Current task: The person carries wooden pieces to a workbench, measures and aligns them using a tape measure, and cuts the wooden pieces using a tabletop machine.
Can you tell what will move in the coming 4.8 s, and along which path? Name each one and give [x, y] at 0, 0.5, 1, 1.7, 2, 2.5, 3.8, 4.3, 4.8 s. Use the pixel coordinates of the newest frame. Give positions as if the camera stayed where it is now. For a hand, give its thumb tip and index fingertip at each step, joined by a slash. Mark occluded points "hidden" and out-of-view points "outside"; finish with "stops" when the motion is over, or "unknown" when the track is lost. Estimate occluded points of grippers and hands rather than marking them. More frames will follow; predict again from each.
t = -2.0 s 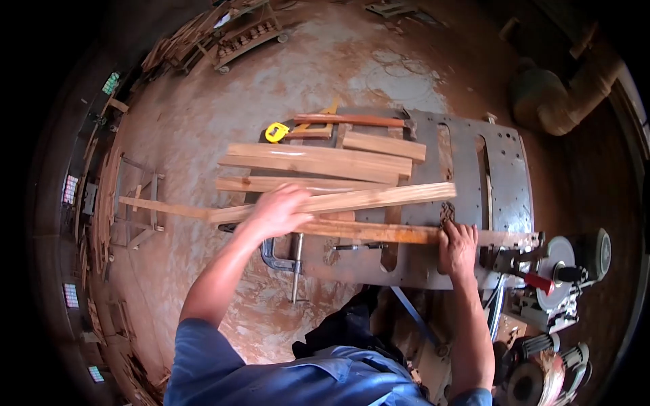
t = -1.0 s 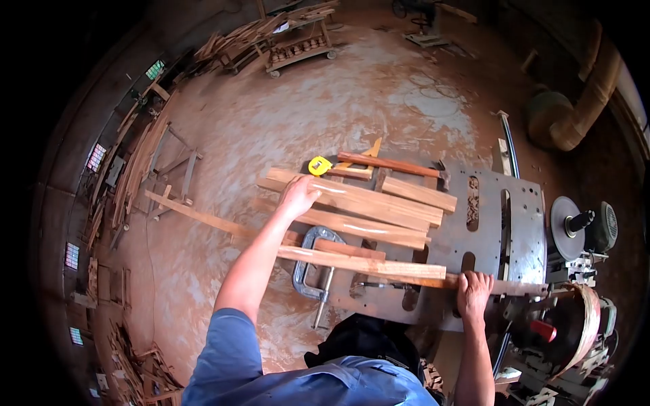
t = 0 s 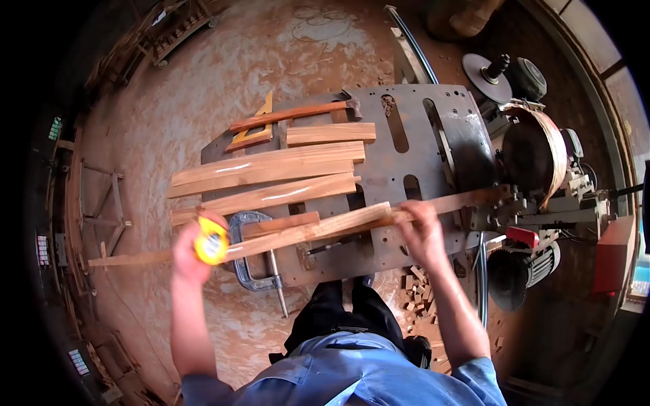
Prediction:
yellow tape measure: [211, 244] [281, 309] [164, 276] hidden hidden hidden hidden [212, 231] [263, 175]
left hand: [200, 224]/[218, 219] [288, 310]/[276, 300] [167, 277]/[167, 273] [163, 270]/[162, 267] [161, 272]/[160, 269] [162, 272]/[161, 268] [162, 271]/[161, 270] [224, 236]/[216, 213] [327, 141]/[319, 127]
right hand: [393, 223]/[395, 212] [328, 306]/[319, 297] [389, 207]/[384, 200] [394, 211]/[388, 201] [397, 209]/[394, 199] [400, 207]/[397, 200] [394, 213]/[390, 206] [302, 237]/[292, 225] [313, 261]/[313, 237]

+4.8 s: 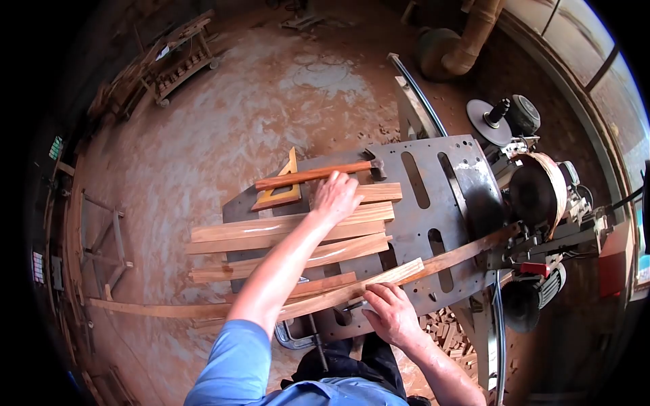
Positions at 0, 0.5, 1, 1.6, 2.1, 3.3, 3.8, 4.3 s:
yellow tape measure: [306, 237] [345, 190] stops
curved wooden slat with white mark: [320, 302] [327, 302] [277, 207] [296, 185] stops
curved wooden slat: [279, 240] [279, 240] [279, 240] [279, 240] [283, 239] [330, 259] [339, 266] [347, 257]
left hand: [359, 201]/[350, 187] [306, 299]/[302, 271] [256, 223]/[251, 205] [266, 204]/[263, 186] [204, 257]/[194, 235] [236, 307]/[235, 296] [260, 333]/[257, 322] [255, 301]/[247, 276]
right hand: [365, 314]/[365, 293] [356, 296]/[352, 279] [352, 264]/[350, 238] [370, 258]/[375, 238] [376, 236]/[383, 224] [402, 280]/[411, 262] stops

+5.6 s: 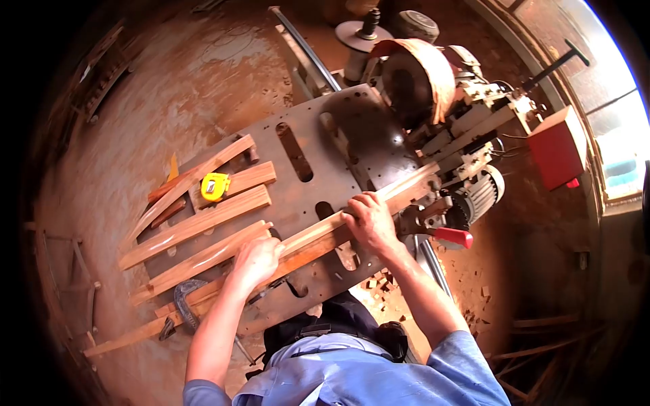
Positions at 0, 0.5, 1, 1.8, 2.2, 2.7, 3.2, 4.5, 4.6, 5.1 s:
curved wooden slat: [338, 220] [335, 221] [343, 218] [348, 187] [327, 159] [300, 120] [283, 86] [205, 24] [179, 43] [167, 119]
metal sliding table with wooden fence: [289, 213] [289, 213] [289, 213] [292, 180] [274, 150] [257, 110] [244, 79] [211, 48] [211, 48] [220, 77]
left hand: [278, 249]/[276, 249] [329, 259]/[318, 223] [331, 252]/[320, 218] [321, 233]/[311, 201] [302, 202]/[293, 169] [277, 152]/[271, 122] [253, 112]/[250, 89] [203, 25]/[206, 30] [183, 41]/[185, 45] [160, 120]/[167, 128]
right hand: [343, 217]/[350, 205] [343, 228]/[351, 201] [386, 210]/[384, 192] [372, 182]/[379, 168] [353, 159]/[359, 148] [330, 116]/[333, 106] [302, 83]/[307, 76] [248, 61]/[253, 59] [248, 58]/[252, 60] [247, 73]/[261, 74]

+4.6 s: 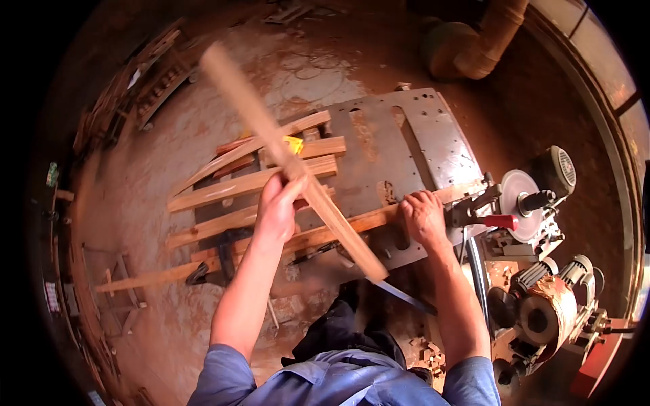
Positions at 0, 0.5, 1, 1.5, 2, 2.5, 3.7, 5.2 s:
curved wooden slat: [292, 165] [284, 273] [343, 330] [391, 361] [424, 382] [431, 364] [455, 349] [449, 232]
metal sliding table with wooden fence: [350, 188] [365, 239] [394, 289] [408, 321] [399, 331] [399, 331] [415, 326] [404, 212]
left hand: [302, 174]/[305, 172] [275, 279]/[285, 281] [298, 358]/[292, 346] [365, 376]/[362, 369] [406, 380]/[406, 375] [430, 368]/[427, 363] [423, 369]/[431, 358] [411, 264]/[421, 237]
right hand: [404, 204]/[405, 198] [404, 247]/[417, 237] [423, 323]/[436, 309] [428, 365]/[440, 353] [446, 392]/[455, 383] [459, 364]/[470, 356] [469, 346]/[477, 338] [466, 234]/[474, 221]

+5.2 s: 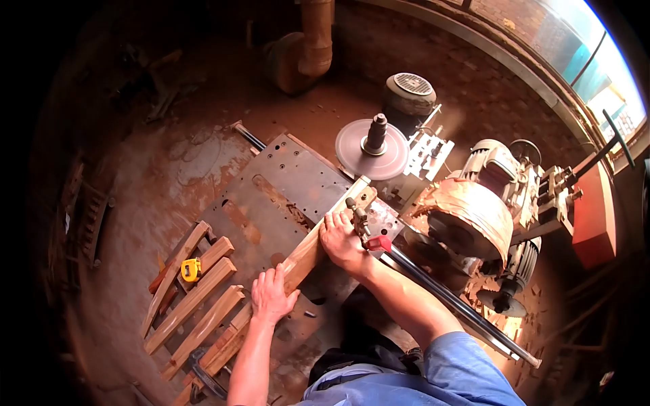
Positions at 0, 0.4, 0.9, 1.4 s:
curved wooden slat: [308, 245] [284, 226] [259, 231] [175, 254]
metal sliding table with wooden fence: [259, 254] [238, 233] [201, 248] [201, 248]
left hand: [296, 293]/[280, 265] [272, 272]/[257, 243] [258, 230]/[255, 236] [174, 270]/[166, 256]
right hand: [328, 235]/[329, 219] [305, 216]/[305, 201] [289, 227]/[277, 200] [259, 253]/[250, 234]

